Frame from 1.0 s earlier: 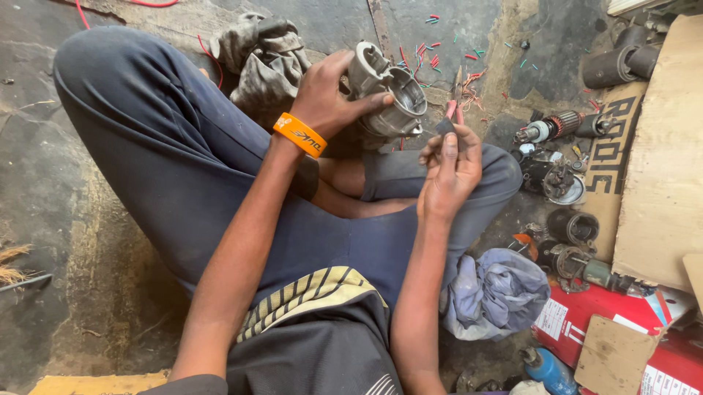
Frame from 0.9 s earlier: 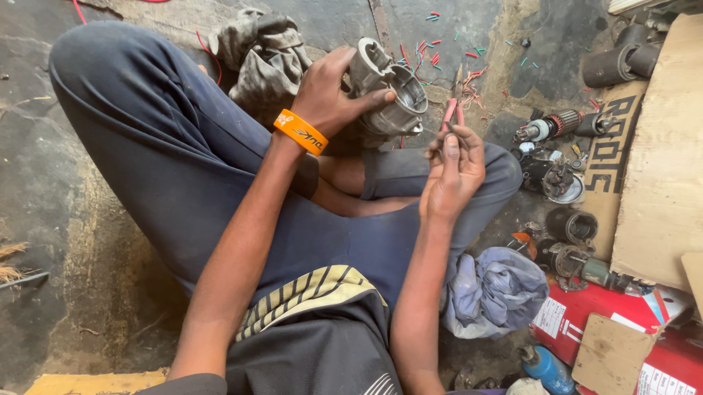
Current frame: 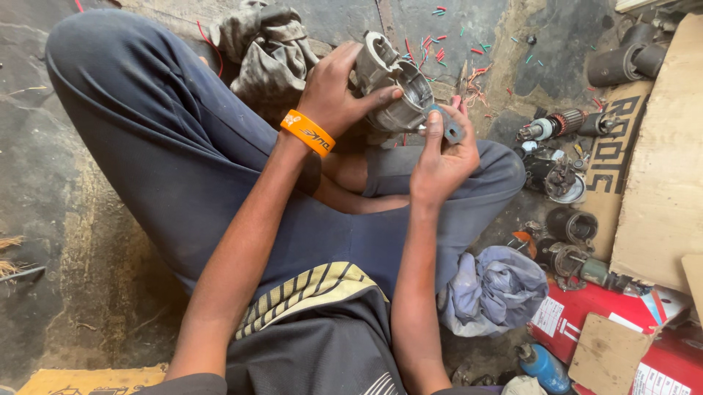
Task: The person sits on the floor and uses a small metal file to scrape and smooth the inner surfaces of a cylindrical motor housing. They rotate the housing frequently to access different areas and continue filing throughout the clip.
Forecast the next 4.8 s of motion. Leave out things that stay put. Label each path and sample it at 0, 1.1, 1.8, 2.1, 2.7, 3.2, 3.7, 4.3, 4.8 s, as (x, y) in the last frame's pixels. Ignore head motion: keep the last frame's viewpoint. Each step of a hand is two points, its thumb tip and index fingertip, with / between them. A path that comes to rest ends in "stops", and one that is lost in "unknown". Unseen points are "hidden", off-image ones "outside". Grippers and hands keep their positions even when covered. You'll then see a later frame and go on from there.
silver metal motor housing: (395, 84) (396, 84) (387, 94) stops
left hand: (401, 93)/(375, 63) (399, 92)/(372, 57) (385, 110)/(366, 53) (370, 120)/(367, 47) (380, 122)/(373, 67) (381, 124)/(375, 68) (384, 125)/(377, 71) (382, 123)/(373, 70) (383, 122)/(379, 63)
right hand: (437, 115)/(442, 106) (443, 106)/(444, 102) (448, 116)/(458, 109) (432, 121)/(438, 114) stops

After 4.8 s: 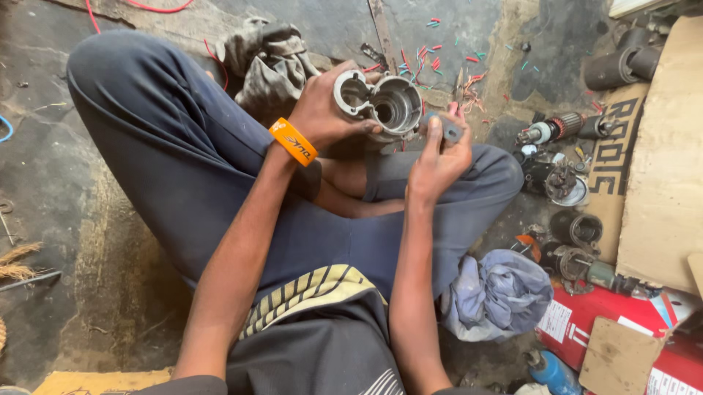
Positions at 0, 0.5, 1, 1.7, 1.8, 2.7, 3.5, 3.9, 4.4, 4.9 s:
silver metal motor housing: (381, 103) (381, 100) (379, 102) (391, 175) (407, 216) (404, 227) (371, 105) (377, 91) (384, 87) (386, 89)
small flat gray metal file: (444, 126) (436, 136) (440, 128) (453, 151) (450, 153) (437, 149) (429, 150) (428, 147) (445, 109) (449, 106)
left hand: (382, 129)/(377, 74) (382, 129)/(372, 73) (380, 127)/(370, 77) (383, 189)/(375, 148) (397, 236)/(383, 189) (387, 221)/(377, 192) (365, 105)/(377, 63) (368, 65)/(363, 37) (373, 64)/(381, 31) (382, 61)/(384, 49)
right hand: (435, 121)/(439, 117) (431, 123)/(443, 113) (433, 121)/(442, 114) (460, 152)/(462, 147) (458, 154)/(461, 149) (442, 151)/(445, 145) (429, 146)/(431, 140) (421, 143)/(429, 132) (438, 103)/(441, 99) (440, 99)/(446, 93)

